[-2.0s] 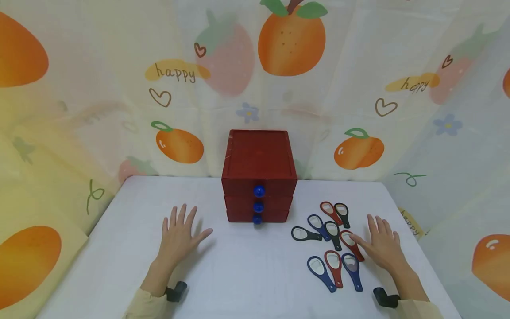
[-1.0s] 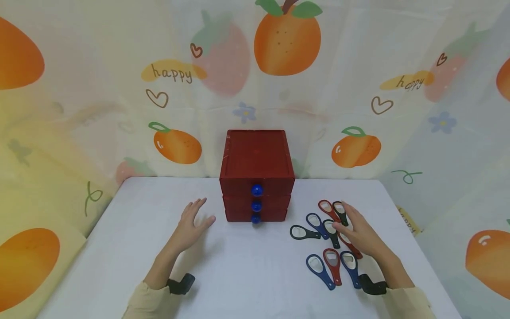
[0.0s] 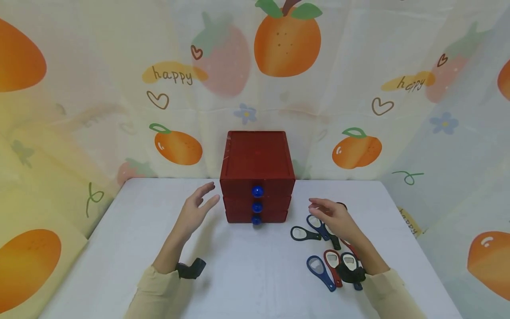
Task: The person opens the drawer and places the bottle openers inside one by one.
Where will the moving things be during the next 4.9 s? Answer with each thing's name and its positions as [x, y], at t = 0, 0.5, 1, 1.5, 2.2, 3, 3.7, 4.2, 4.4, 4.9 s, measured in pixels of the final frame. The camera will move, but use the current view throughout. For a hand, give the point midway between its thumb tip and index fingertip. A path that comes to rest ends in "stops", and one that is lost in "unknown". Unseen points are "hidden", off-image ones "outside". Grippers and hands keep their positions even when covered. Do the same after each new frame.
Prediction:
red top drawer with blue knob: [257, 189] [257, 189] [257, 189] [257, 188] [257, 192] [258, 203] [258, 215] stops
left hand: [213, 188] [214, 177] [217, 170] stops
right hand: [304, 205] [285, 205] [266, 200] [253, 195] [251, 199] [252, 222] [250, 245] [251, 252] [252, 253] [274, 268]

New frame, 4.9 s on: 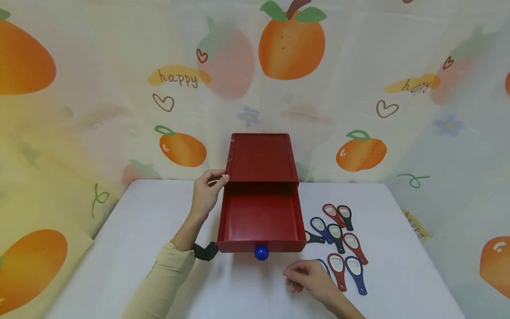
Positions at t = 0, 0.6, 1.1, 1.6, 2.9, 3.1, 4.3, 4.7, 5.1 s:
black bottle opener: [345, 216] [345, 216] [345, 216] [347, 216] [340, 184] [337, 181] [271, 189] [253, 206] [248, 217]
right hand: [278, 270] [336, 236] [345, 228] [348, 228] [344, 198] [342, 196] [282, 197] [264, 210] [257, 221]

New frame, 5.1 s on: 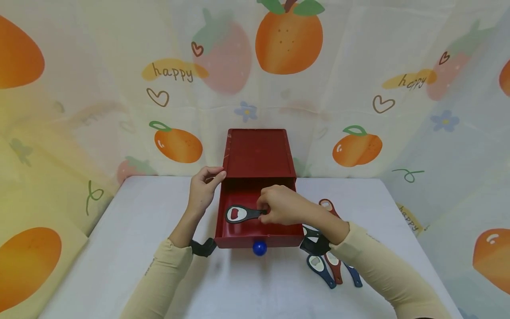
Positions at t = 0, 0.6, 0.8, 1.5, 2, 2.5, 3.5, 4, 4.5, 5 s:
black bottle opener: [245, 214] [242, 230] stops
red bottle opener: [328, 207] [328, 207] [328, 207] [328, 207] [328, 207] [329, 210] [331, 208] [333, 193] [331, 176] [325, 165]
right hand: [254, 217] [249, 229] [253, 221] [305, 184] [322, 193] [328, 212] [330, 215] [331, 202] [331, 184] [325, 174]

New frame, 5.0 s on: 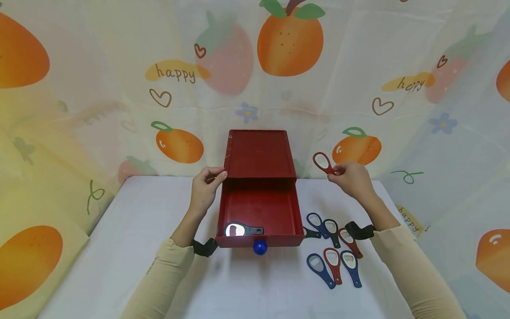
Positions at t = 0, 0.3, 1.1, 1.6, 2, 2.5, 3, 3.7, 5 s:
red bottle opener: [325, 165] [323, 162] [313, 156] [302, 156] [291, 161] [273, 172] [260, 184] [250, 206] [246, 213]
right hand: [325, 175] [324, 171] [315, 167] [305, 168] [292, 170] [278, 180] [265, 193] [252, 212] [273, 187]

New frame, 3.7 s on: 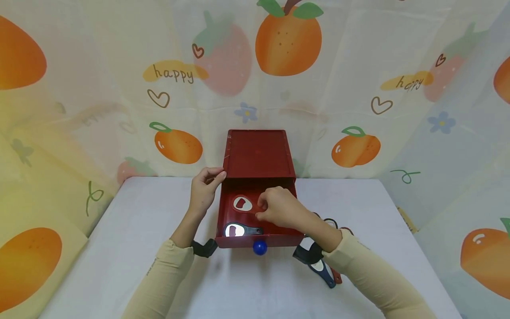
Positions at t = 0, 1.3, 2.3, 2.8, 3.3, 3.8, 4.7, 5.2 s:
blue bottle opener: [317, 224] [317, 224] [317, 224] [317, 224] [317, 223] [315, 222] [313, 222] [319, 212]
right hand: [251, 212] [272, 187] [308, 199] [312, 217] [315, 228] [314, 227] [313, 230] [317, 220]

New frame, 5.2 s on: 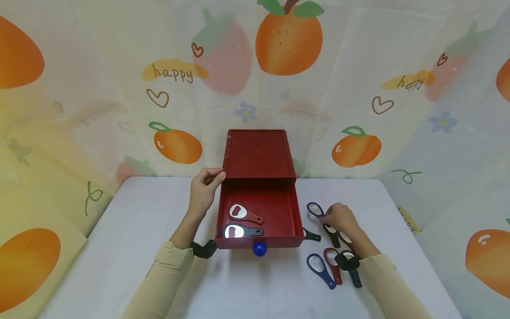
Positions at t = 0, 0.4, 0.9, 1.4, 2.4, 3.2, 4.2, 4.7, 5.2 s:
blue bottle opener: [319, 213] [323, 203] [327, 192] [326, 178] [308, 165] [285, 181] [265, 200] [264, 205] [265, 205]
right hand: [317, 221] [323, 214] [326, 202] [326, 189] [309, 176] [289, 189] [268, 206] [267, 207] [269, 200]

